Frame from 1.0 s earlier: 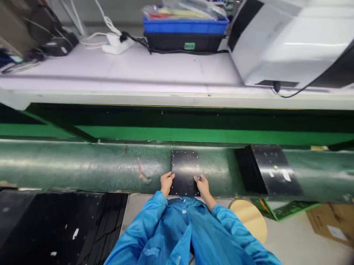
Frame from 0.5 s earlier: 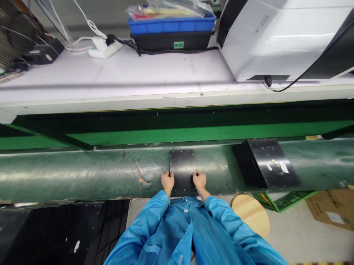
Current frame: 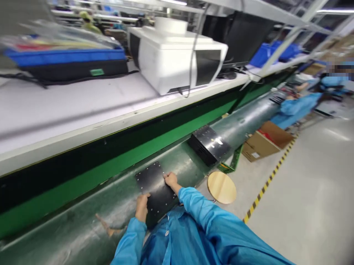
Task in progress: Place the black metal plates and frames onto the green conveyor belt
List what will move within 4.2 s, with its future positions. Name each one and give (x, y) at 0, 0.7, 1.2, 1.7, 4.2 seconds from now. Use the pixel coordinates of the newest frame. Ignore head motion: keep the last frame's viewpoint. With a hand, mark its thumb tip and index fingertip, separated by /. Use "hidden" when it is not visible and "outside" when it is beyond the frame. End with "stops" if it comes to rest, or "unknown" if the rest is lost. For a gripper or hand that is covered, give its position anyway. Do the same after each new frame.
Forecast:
black metal plate with screw holes: (155, 188) (218, 144) hidden hidden hidden
left hand: (151, 195)/(149, 194) (209, 149)/(208, 150) (216, 162)/(212, 156) outside unknown
right hand: (166, 176)/(167, 178) (224, 136)/(222, 137) unknown

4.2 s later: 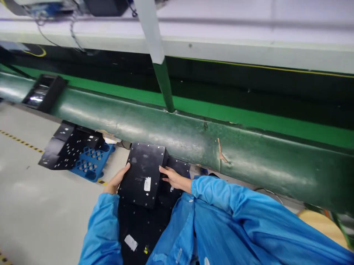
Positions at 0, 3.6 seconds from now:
black metal plate with white label: (143, 174) (316, 174)
stack of black metal plates: (146, 179) (238, 147)
left hand: (131, 164)/(137, 170) (266, 171)/(267, 161)
right hand: (159, 168)/(158, 169) (318, 170)/(317, 171)

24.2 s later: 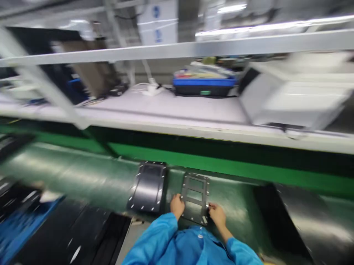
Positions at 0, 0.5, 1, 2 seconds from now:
left hand: (181, 202)/(182, 198) (192, 210)/(192, 202) (192, 215)/(193, 212) (190, 221)/(190, 215)
right hand: (210, 207)/(208, 208) (226, 234)/(225, 230) (226, 235)/(224, 232) (226, 234)/(222, 228)

